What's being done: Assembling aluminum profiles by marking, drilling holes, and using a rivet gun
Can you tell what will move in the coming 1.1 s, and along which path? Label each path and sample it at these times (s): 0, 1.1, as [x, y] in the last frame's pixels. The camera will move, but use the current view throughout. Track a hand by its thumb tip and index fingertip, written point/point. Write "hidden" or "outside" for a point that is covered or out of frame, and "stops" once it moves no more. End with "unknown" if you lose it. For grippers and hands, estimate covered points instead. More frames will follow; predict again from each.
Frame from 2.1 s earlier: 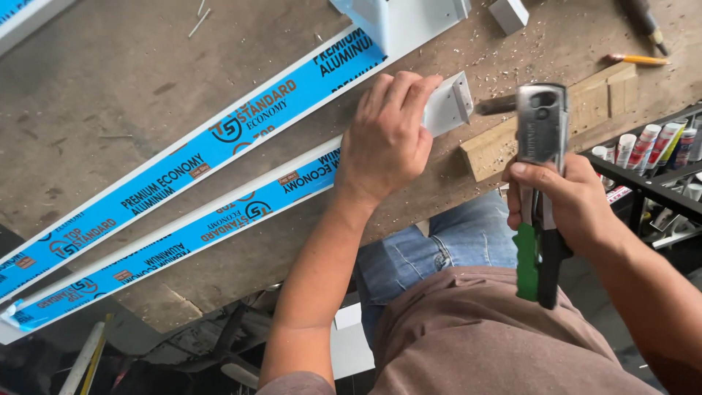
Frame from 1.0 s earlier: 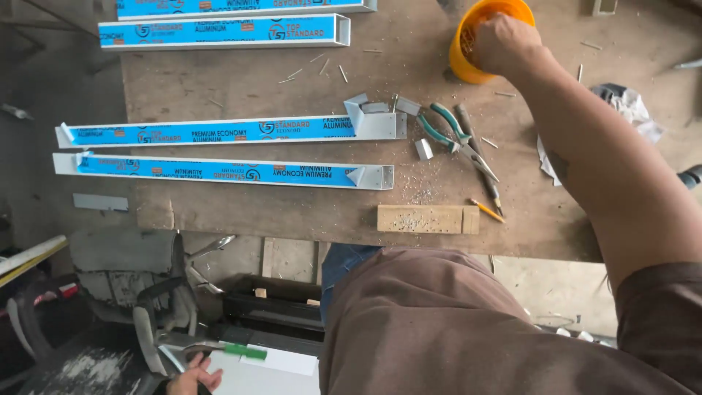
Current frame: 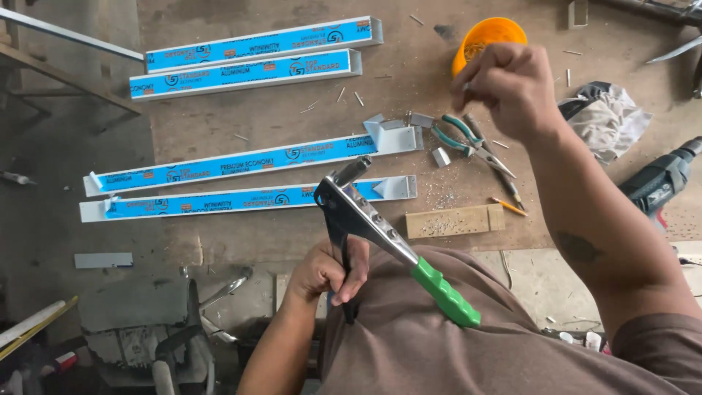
hand rivet gun with green and black handles: [378, 234] [381, 250]
small blind rivet: [465, 90] [361, 191]
left hand: [336, 291]/[362, 278] [336, 302]/[361, 296]
right hand: [476, 93]/[483, 98] [370, 190]/[345, 179]

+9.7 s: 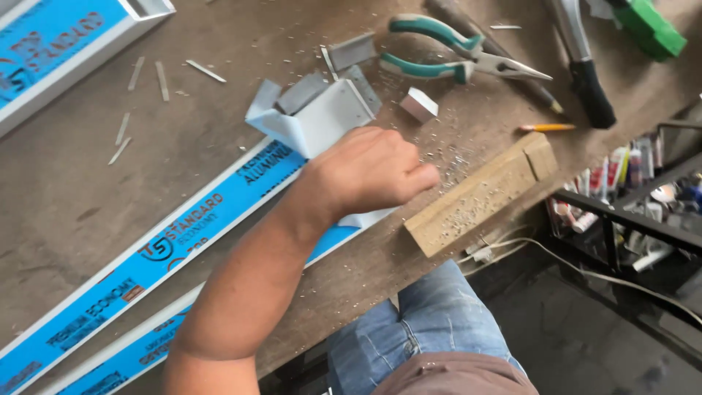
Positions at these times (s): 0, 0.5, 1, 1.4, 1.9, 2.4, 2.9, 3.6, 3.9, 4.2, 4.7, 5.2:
hand rivet gun with green and black handles: [598, 33] [590, 147] [583, 244] [458, 247] [438, 246] [434, 231] [438, 228] [439, 241] [443, 242] [440, 236] [443, 224] [447, 233]
left hand: [440, 172]/[394, 190] [410, 173]/[379, 183] [422, 165]/[401, 190] [428, 156]/[421, 171] [421, 152]/[430, 158] [416, 157]/[426, 152] [410, 154]/[421, 159] [406, 155]/[418, 165] [409, 154]/[419, 155] [410, 154]/[421, 159] [404, 157]/[417, 154] [400, 160]/[414, 156]

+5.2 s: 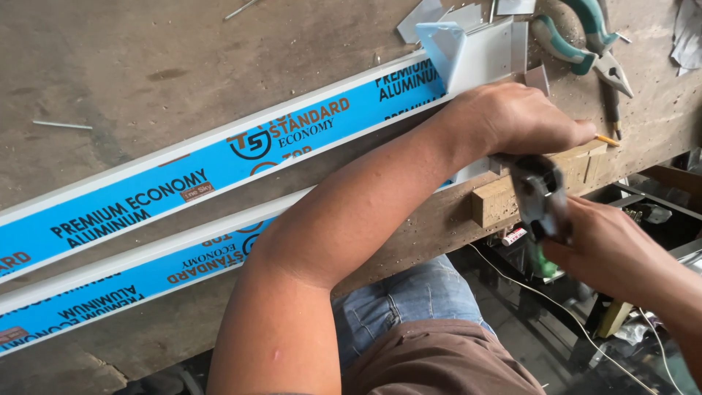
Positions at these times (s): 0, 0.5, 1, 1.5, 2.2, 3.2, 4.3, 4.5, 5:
hand rivet gun with green and black handles: [542, 211] [540, 209] [545, 217] [547, 205] [544, 196] outside outside stops
long aluminum profile with blue film: [214, 256] [216, 253] [214, 255] [215, 257] [219, 256] [388, 338] hidden hidden hidden
small aluminum angle bracket: [536, 79] [536, 79] [536, 79] [536, 79] [536, 79] [536, 79] hidden hidden outside
left hand: [604, 125]/[543, 131] [608, 127]/[551, 134] [603, 124]/[544, 137] [603, 126]/[541, 149] [614, 128]/[544, 159] [611, 159]/[641, 82] unknown
right hand: [540, 244]/[567, 246] [540, 251]/[556, 232] [519, 239]/[523, 240] [519, 226]/[564, 239] [507, 206]/[551, 234] [694, 80]/outside [552, 88]/[537, 78] [554, 84]/[533, 78] outside

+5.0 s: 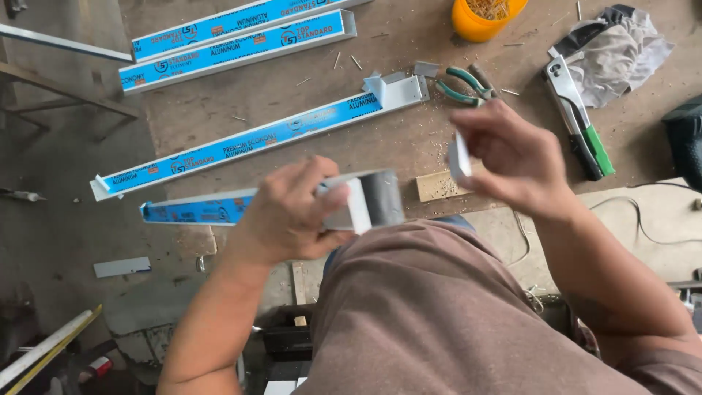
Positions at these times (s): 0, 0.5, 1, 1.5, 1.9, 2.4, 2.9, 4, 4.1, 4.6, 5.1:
long aluminum profile with blue film: [247, 207] [304, 215] [315, 215] [324, 230] [318, 231] [320, 228] [325, 224] [325, 224] [325, 224] [322, 227] [317, 230]
small aluminum angle bracket: [460, 159] [489, 218] [497, 228] [512, 264] [504, 267] [493, 265] [494, 268] [501, 265] [501, 264] [497, 258] [497, 257]
left hand: [362, 236]/[352, 196] [441, 235]/[464, 227] [463, 247]/[489, 232] [469, 272]/[489, 267] [464, 288]/[484, 262] [452, 282]/[471, 260] [453, 281]/[461, 262] [462, 277]/[468, 259] stops
right hand: [461, 178]/[453, 119] [504, 252]/[499, 188] [504, 271]/[517, 203] [517, 301]/[504, 238] [506, 296]/[500, 239] [493, 296]/[481, 237] [492, 300]/[480, 234] [494, 291]/[492, 236] [495, 290]/[492, 236] [493, 286]/[491, 232] [495, 282]/[490, 234]

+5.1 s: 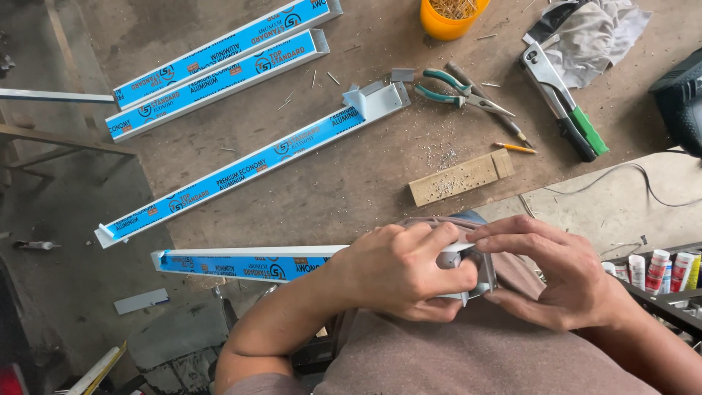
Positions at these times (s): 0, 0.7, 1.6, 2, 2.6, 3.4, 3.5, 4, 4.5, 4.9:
long aluminum profile with blue film: [307, 264] [305, 264] [301, 265] [301, 265] [299, 261] [301, 257] [302, 257] [312, 254] stops
small aluminum angle bracket: [488, 270] [488, 270] [486, 266] [485, 268] [486, 259] [485, 255] [485, 254] [485, 255] [490, 257] [493, 260]
left hand: [462, 294]/[460, 272] [462, 292]/[460, 273] [459, 286]/[458, 269] [458, 288]/[456, 271] [456, 286]/[457, 263] [458, 280]/[462, 255] [456, 279]/[462, 253] [455, 276]/[456, 260] [456, 278]/[460, 261] [461, 272]/[469, 254]
right hand: [490, 296]/[478, 247] [491, 296]/[480, 247] [488, 295]/[478, 241] [486, 296]/[478, 241] [482, 288]/[476, 230] [483, 283]/[475, 227] [483, 282]/[475, 225] [487, 282]/[476, 224] [492, 289]/[482, 223] [494, 276]/[480, 228]

